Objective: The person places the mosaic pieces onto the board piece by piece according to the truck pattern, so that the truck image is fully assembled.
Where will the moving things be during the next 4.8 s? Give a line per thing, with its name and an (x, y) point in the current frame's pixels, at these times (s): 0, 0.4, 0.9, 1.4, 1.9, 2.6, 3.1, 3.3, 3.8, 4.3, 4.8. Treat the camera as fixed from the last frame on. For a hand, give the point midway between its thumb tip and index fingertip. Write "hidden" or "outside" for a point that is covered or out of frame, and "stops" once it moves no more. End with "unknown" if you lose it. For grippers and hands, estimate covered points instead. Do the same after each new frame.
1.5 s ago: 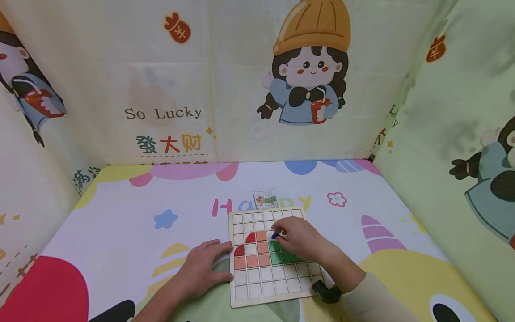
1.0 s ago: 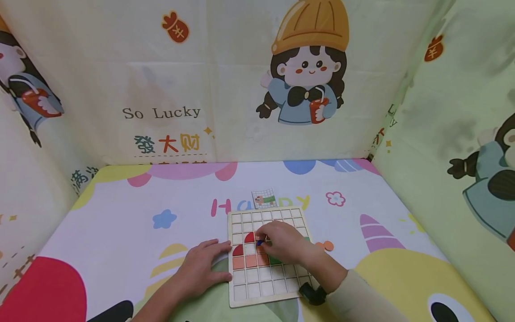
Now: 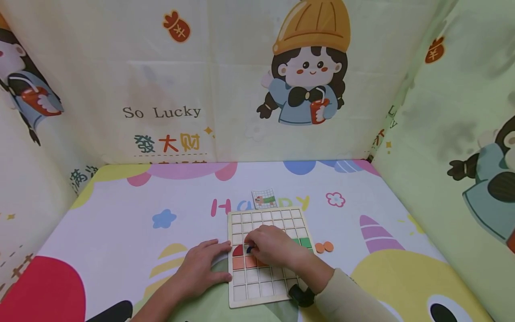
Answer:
right hand: (247, 250) (246, 251) (246, 251) (246, 252) (245, 252) (246, 251) (247, 250) (250, 248) (270, 242) (287, 239) (306, 240)

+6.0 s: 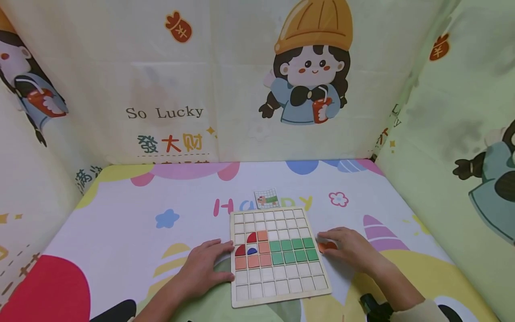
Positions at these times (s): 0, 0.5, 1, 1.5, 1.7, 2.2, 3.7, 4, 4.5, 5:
orange round mosaic piece: (322, 248) (321, 245) (321, 244) (321, 243) (321, 242) (311, 247) (273, 258) (268, 259) (263, 260) (258, 266)
right hand: (321, 248) (321, 249) (320, 250) (319, 249) (319, 248) (309, 252) (269, 264) (264, 264) (259, 265) (253, 272)

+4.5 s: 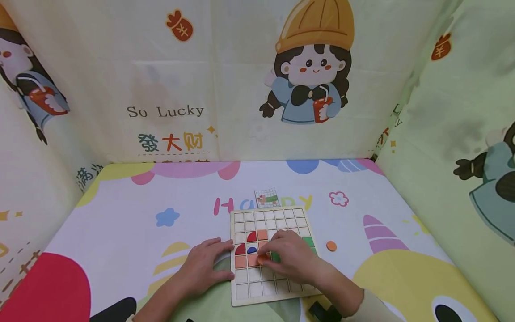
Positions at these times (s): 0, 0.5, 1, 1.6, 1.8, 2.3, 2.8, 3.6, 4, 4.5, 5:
orange round mosaic piece: (262, 259) (258, 265) (255, 270) stops
right hand: (258, 264) (252, 271) (251, 276) (250, 277) (250, 278) (250, 278) (250, 277) (250, 277) (260, 267) (283, 252) (299, 244)

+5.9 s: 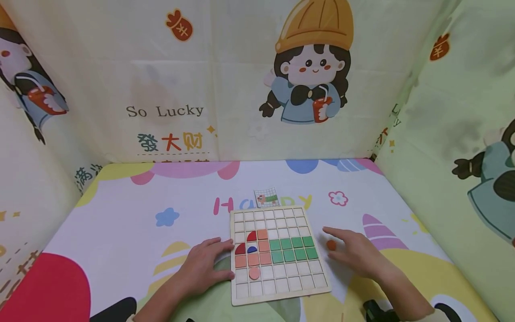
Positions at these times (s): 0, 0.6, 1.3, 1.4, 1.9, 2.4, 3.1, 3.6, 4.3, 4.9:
orange round mosaic piece: (332, 245) (332, 245) (332, 246) (332, 246) (332, 247) (331, 247) (326, 250) (322, 255) (315, 258) (310, 262)
right hand: (327, 244) (330, 249) (331, 252) (331, 253) (331, 254) (330, 254) (326, 255) (320, 259) (313, 265) (308, 267)

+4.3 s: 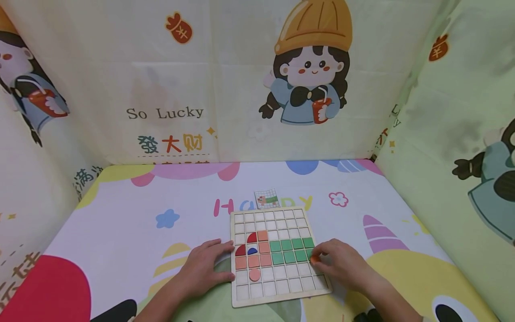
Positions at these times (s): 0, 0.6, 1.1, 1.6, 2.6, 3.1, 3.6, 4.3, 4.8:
orange round mosaic piece: (315, 259) (310, 263) (308, 265) (307, 266) (306, 268) stops
right hand: (313, 266) (308, 268) (305, 270) (306, 271) (304, 274) stops

